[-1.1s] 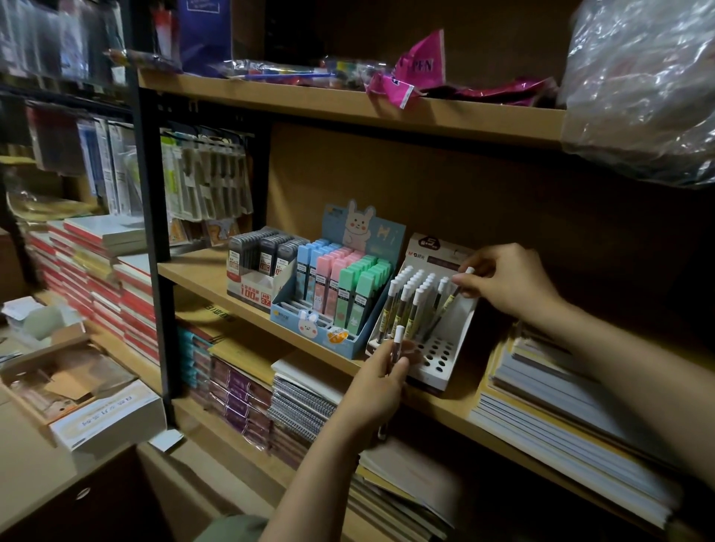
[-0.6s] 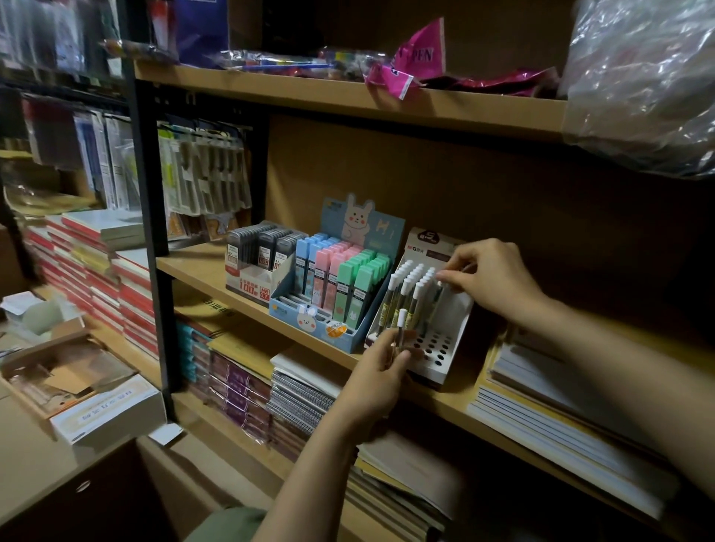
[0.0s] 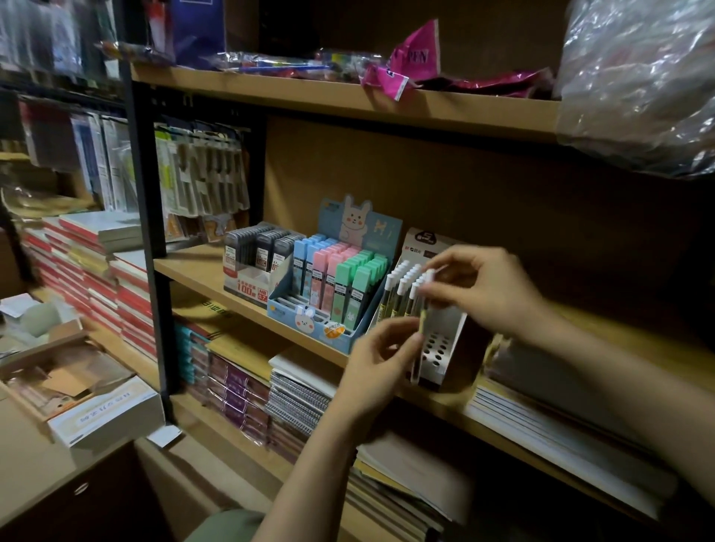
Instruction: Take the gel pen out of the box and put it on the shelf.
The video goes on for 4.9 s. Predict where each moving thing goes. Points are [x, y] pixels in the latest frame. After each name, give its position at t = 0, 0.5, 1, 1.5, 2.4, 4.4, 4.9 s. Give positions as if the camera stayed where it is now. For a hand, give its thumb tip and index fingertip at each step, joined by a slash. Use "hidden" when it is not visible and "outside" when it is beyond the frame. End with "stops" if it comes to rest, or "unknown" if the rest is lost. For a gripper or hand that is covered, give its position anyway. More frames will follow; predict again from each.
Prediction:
white-capped gel pen: [421, 335] [441, 299] [429, 302] [425, 312] hidden hidden hidden
left hand: [419, 336]/[422, 321] [415, 345]/[375, 310] [414, 346]/[375, 311] [415, 346]/[375, 311] [420, 321]/[424, 256] [321, 259]/[335, 233] [340, 270]/[356, 246]
right hand: [421, 292]/[420, 271] [447, 271]/[459, 259] [429, 278]/[439, 269] [427, 285]/[431, 280] [418, 296]/[414, 259] [350, 264]/[346, 242] [363, 271]/[356, 251]

